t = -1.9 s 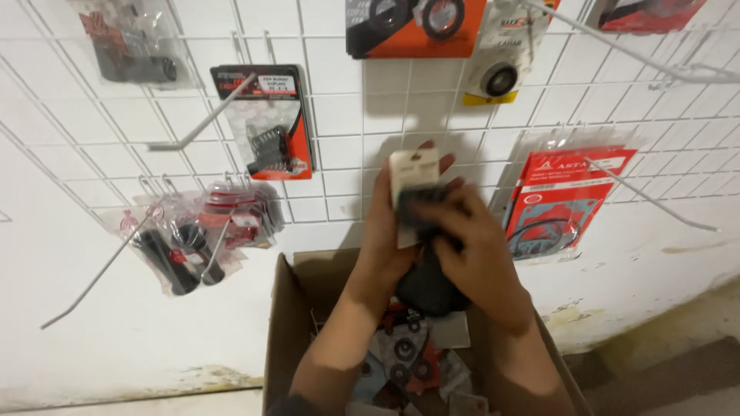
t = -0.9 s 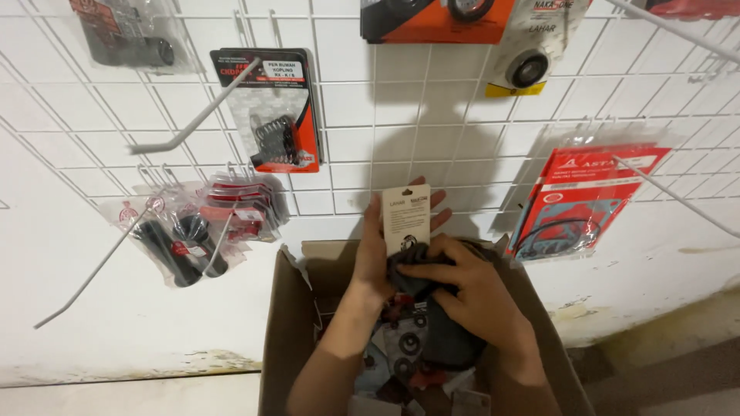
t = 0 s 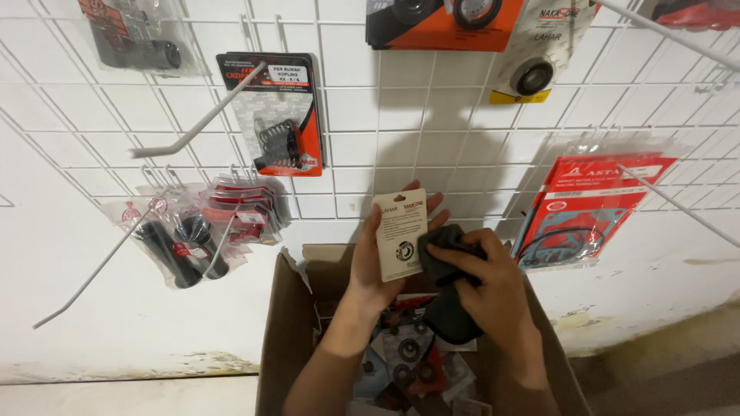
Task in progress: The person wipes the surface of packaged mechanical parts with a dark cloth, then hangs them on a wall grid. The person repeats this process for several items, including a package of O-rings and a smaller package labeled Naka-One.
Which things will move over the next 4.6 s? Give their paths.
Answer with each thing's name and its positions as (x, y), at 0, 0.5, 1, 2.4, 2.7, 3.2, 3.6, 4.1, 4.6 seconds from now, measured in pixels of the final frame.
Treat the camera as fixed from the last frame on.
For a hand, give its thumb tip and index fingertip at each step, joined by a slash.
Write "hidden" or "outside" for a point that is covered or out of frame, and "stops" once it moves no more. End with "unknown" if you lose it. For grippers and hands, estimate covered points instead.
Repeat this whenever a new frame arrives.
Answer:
Naka-One bearing package: (401, 235) (414, 234) (402, 236) (416, 246) (409, 247) (425, 254) (430, 257) stops
dark cloth: (451, 287) (426, 286) (437, 312) (452, 296) (438, 290) (451, 280) (454, 280) (448, 282) (443, 294)
left hand: (378, 206)/(415, 183) (394, 217)/(430, 192) (377, 209)/(413, 187) (399, 223)/(433, 196) (378, 219)/(425, 198) (395, 210)/(446, 208) (418, 224)/(459, 214) (422, 224)/(463, 215) (425, 230)/(457, 215)
right hand: (460, 282)/(433, 250) (439, 293)/(413, 255) (446, 303)/(415, 269) (461, 273)/(473, 238) (439, 268)/(438, 234) (459, 262)/(452, 230) (461, 272)/(456, 235) (463, 274)/(448, 235) (457, 280)/(446, 242)

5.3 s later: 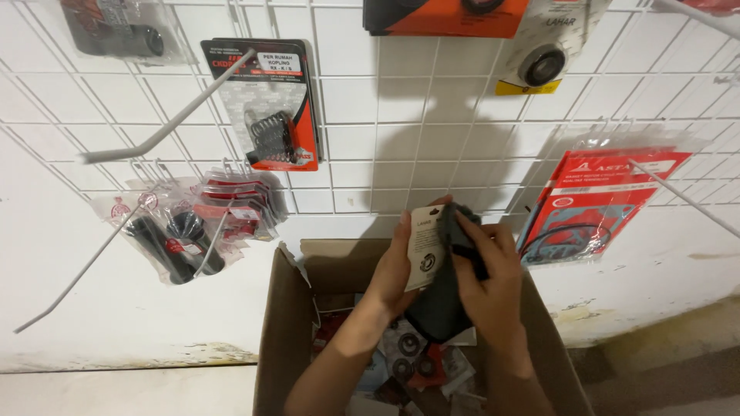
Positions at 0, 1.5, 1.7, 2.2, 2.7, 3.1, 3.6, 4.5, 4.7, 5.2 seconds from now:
Naka-One bearing package: (425, 247) (409, 240) (412, 233) (404, 236) (412, 239) (412, 239) (432, 258) (437, 253) (434, 246) (427, 243)
dark cloth: (449, 283) (446, 290) (435, 316) (451, 305) (458, 308) (463, 305) (449, 288) (452, 297) (452, 309) (462, 315)
left hand: (404, 205)/(447, 197) (382, 211)/(423, 188) (380, 212)/(422, 188) (377, 206)/(416, 185) (387, 208)/(427, 192) (390, 209)/(426, 191) (428, 224)/(470, 213) (421, 222)/(462, 213) (410, 217)/(455, 208) (399, 210)/(446, 203)
right hand: (455, 254)/(456, 218) (448, 279)/(434, 234) (427, 312)/(402, 268) (462, 302)/(423, 267) (458, 313)/(418, 285) (472, 307)/(431, 274) (463, 278)/(448, 234) (470, 288)/(443, 244) (468, 308)/(426, 280) (467, 305)/(428, 272)

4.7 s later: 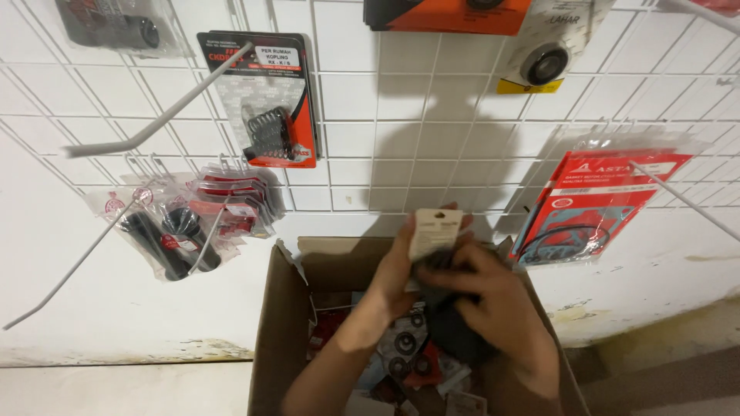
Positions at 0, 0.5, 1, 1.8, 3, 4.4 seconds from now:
dark cloth: (451, 307) (461, 313) (461, 317) (454, 272) (461, 313) (456, 295)
left hand: (409, 215)/(455, 206) (398, 207)/(446, 201) (387, 203)/(436, 202) (412, 210)/(446, 224) (395, 209)/(447, 206) (405, 217)/(460, 211)
right hand: (467, 307)/(425, 278) (465, 303)/(427, 270) (456, 302)/(423, 279) (468, 263)/(452, 221) (459, 309)/(418, 285) (469, 287)/(442, 245)

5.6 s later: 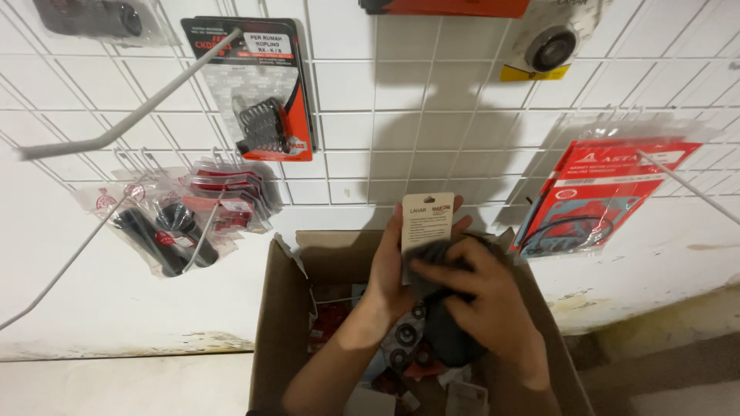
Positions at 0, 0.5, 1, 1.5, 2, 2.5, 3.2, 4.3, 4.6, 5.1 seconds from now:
Naka-One bearing package: (425, 232) (427, 238) (429, 240) (438, 247) (435, 264) (440, 249) (452, 240) (454, 240) (454, 242) (457, 227)
dark cloth: (449, 303) (453, 314) (462, 303) (466, 271) (456, 266) (462, 269) (455, 314) (468, 272) (470, 274) (449, 265)
left hand: (395, 207)/(447, 196) (399, 209)/(451, 200) (402, 209)/(458, 211) (413, 211)/(455, 223) (432, 213)/(458, 223) (428, 215)/(461, 217) (440, 237)/(441, 218) (430, 231)/(456, 215) (428, 228)/(458, 219) (399, 213)/(443, 213)
right hand: (454, 303)/(416, 269) (459, 314)/(415, 288) (475, 298)/(434, 268) (482, 262)/(461, 224) (455, 262)/(440, 231) (464, 256)/(461, 215) (458, 252)/(466, 260) (484, 248)/(479, 217) (484, 243)/(481, 214) (469, 274)/(433, 254)

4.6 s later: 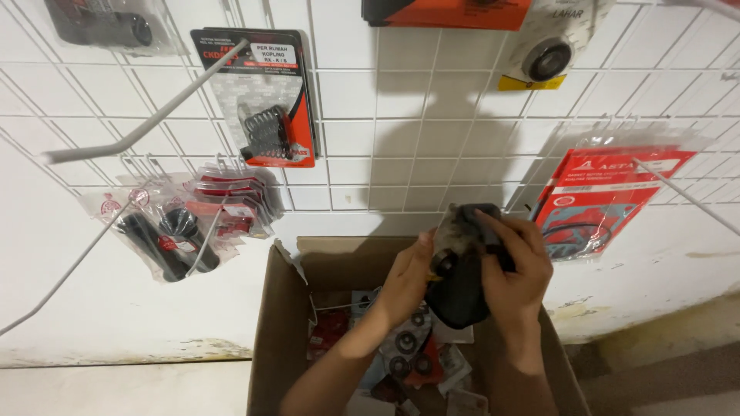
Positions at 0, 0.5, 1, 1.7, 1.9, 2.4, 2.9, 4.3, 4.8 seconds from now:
Naka-One bearing package: (451, 244) (454, 229) (430, 219) (412, 221) (438, 226) (463, 224) (448, 242) (439, 238) (436, 229)
dark cloth: (467, 275) (446, 267) (434, 262) (453, 285) (454, 286) (452, 285) (469, 279) (459, 276) (458, 284)
left hand: (425, 230)/(455, 221) (396, 215)/(441, 216) (415, 231)/(415, 213) (389, 216)/(409, 196) (419, 234)/(412, 218) (432, 244)/(456, 227) (450, 254)/(455, 224) (425, 252)/(431, 219) (432, 238)/(437, 211)
right hand: (481, 245)/(478, 216) (467, 276)/(431, 256) (439, 280)/(417, 262) (473, 289)/(440, 259) (469, 277)/(448, 235) (466, 281)/(451, 235) (489, 257)/(481, 220) (476, 267)/(451, 224) (471, 276)/(443, 236)

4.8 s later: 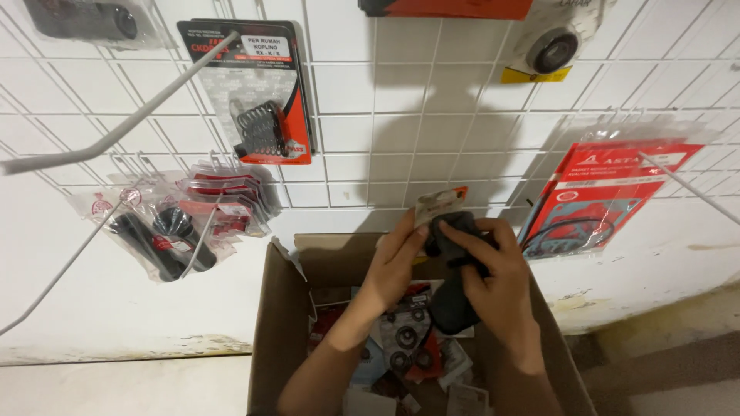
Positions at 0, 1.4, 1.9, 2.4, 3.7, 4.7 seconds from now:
Naka-One bearing package: (434, 220) (511, 233) outside (723, 112) (574, 10) (556, 50)
dark cloth: (456, 275) (410, 342) stops
left hand: (430, 229)/(435, 202) (494, 216)/(491, 203) outside (719, 81)/(693, 58) (526, 44)/outside (493, 240)/(464, 241)
right hand: (470, 267)/(441, 227) (556, 223)/(561, 220) outside outside outside (573, 116)/(610, 103)

